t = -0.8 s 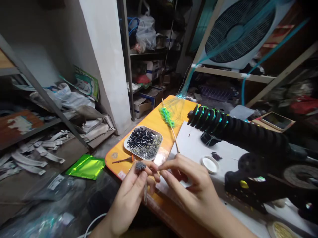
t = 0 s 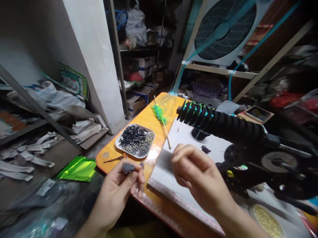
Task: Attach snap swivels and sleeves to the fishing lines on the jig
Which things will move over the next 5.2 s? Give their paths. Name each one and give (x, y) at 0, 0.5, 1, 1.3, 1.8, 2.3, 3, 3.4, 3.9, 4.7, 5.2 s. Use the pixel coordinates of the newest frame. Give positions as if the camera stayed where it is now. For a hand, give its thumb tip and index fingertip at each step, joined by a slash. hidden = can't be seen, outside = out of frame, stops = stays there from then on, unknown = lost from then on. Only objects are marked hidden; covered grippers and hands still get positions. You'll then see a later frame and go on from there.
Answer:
gray bunch of rubber line stoppers: (128, 168) (147, 173) (126, 186) (127, 193) (131, 183) (94, 159) (127, 180) (130, 180) (116, 199) (124, 210) (111, 171)
orange bunch of rubber line stoppers: (123, 156) (123, 156) (123, 156) (123, 156) (123, 156) (123, 156) (147, 168) (143, 167) (134, 184) (140, 192) (121, 166)
left hand: (139, 169)/(139, 171) (154, 174)/(154, 181) (132, 182)/(134, 190) (132, 187)/(135, 188) (138, 182)/(137, 189) (107, 152)/(115, 152) (149, 172)/(146, 180) (150, 173)/(150, 169) (138, 179)/(142, 186) (138, 186)/(146, 186) unknown
right hand: (177, 158)/(174, 165) (157, 174)/(151, 177) (150, 190)/(147, 185) (151, 192)/(146, 187) (151, 190)/(146, 192) (160, 179)/(154, 186) (157, 173)/(151, 173) (162, 174)/(156, 175) (156, 181)/(150, 181) (154, 184)/(149, 183) (161, 176)/(154, 177)

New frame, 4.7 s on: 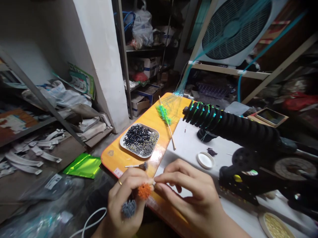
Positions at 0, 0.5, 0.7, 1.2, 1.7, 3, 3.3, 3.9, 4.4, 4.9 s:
gray bunch of rubber line stoppers: (129, 208) (116, 169) (113, 160) (150, 169) (154, 174) (139, 194) (141, 194) (143, 191) (117, 186) (113, 208)
orange bunch of rubber line stoppers: (144, 191) (126, 164) (121, 158) stops
thin clear fishing line: hidden hidden hidden hidden hidden hidden hidden hidden (149, 185) (142, 185)
right hand: (159, 184)/(154, 183) (166, 176)/(159, 177) (166, 175)/(160, 178) (168, 172)/(161, 172) (167, 177)/(161, 179) (162, 182)/(158, 186) (162, 183)/(157, 186) (163, 191)/(156, 185) (164, 183)/(161, 189) (182, 166)/(171, 166)

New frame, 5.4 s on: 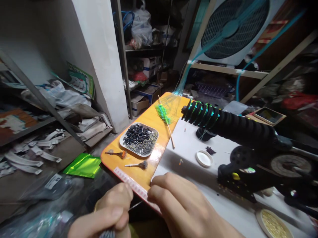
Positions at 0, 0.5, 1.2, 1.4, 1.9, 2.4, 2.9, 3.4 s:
gray bunch of rubber line stoppers: (108, 234) (131, 204) (151, 178) (150, 180) (151, 183) (129, 189) (138, 183) (139, 178)
right hand: (157, 201)/(148, 203) (170, 179)/(162, 184) (162, 178)/(155, 178) (166, 180)/(156, 182) (164, 183)/(157, 186) (160, 184)/(154, 184) (161, 182)/(158, 187) (163, 179)/(157, 183)

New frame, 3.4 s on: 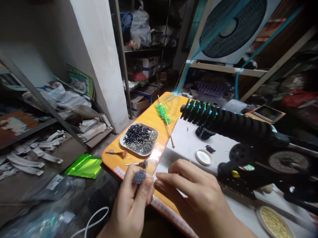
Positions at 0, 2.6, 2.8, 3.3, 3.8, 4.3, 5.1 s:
gray bunch of rubber line stoppers: (140, 177) (101, 209) (111, 180) (121, 149) (127, 130) (127, 166) (119, 171)
snap swivel with black sleeve: hidden hidden hidden hidden hidden (152, 178) (148, 184)
thin clear fishing line: hidden hidden hidden hidden hidden (159, 179) (157, 187)
left hand: (145, 176)/(143, 190) (126, 193)/(129, 209) (76, 177)/(108, 181) (127, 132)/(127, 134) (133, 142)/(130, 142) (154, 179)/(148, 176) (148, 186)/(141, 184)

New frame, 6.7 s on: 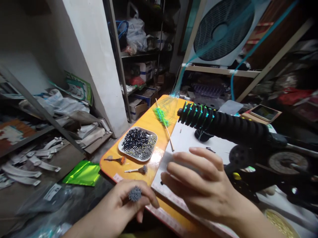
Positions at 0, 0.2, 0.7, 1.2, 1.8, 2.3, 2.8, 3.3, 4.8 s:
gray bunch of rubber line stoppers: (135, 194) (127, 191) (126, 195) (121, 208) (122, 217) (142, 169) (149, 181) (129, 187) (99, 186)
snap swivel with black sleeve: (162, 183) (150, 190) (173, 149) (174, 142) (177, 140) (180, 138) stops
thin clear fishing line: hidden (156, 172) (150, 191) (155, 169) hidden hidden hidden hidden hidden
left hand: (149, 191)/(150, 204) (147, 192)/(147, 207) (144, 191)/(145, 206) (137, 212)/(149, 229) (142, 192)/(140, 170) (146, 174)/(154, 175) (153, 182)/(156, 187) (136, 182)/(139, 199) (114, 174)/(122, 190)
right hand: (171, 175)/(166, 179) (176, 149)/(166, 153) (163, 195)/(150, 182) (179, 147)/(166, 147) (150, 198)/(137, 175) (161, 176)/(157, 183) (159, 179)/(153, 181) (157, 184)/(152, 185) (162, 191)/(158, 195)

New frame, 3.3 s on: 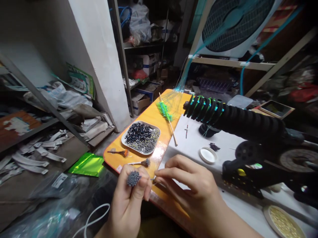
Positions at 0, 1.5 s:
gray bunch of rubber line stoppers: (133, 178) (104, 176)
left hand: (140, 175)/(143, 190) (119, 165)/(126, 182)
right hand: (161, 177)/(156, 178) (166, 183)/(163, 188)

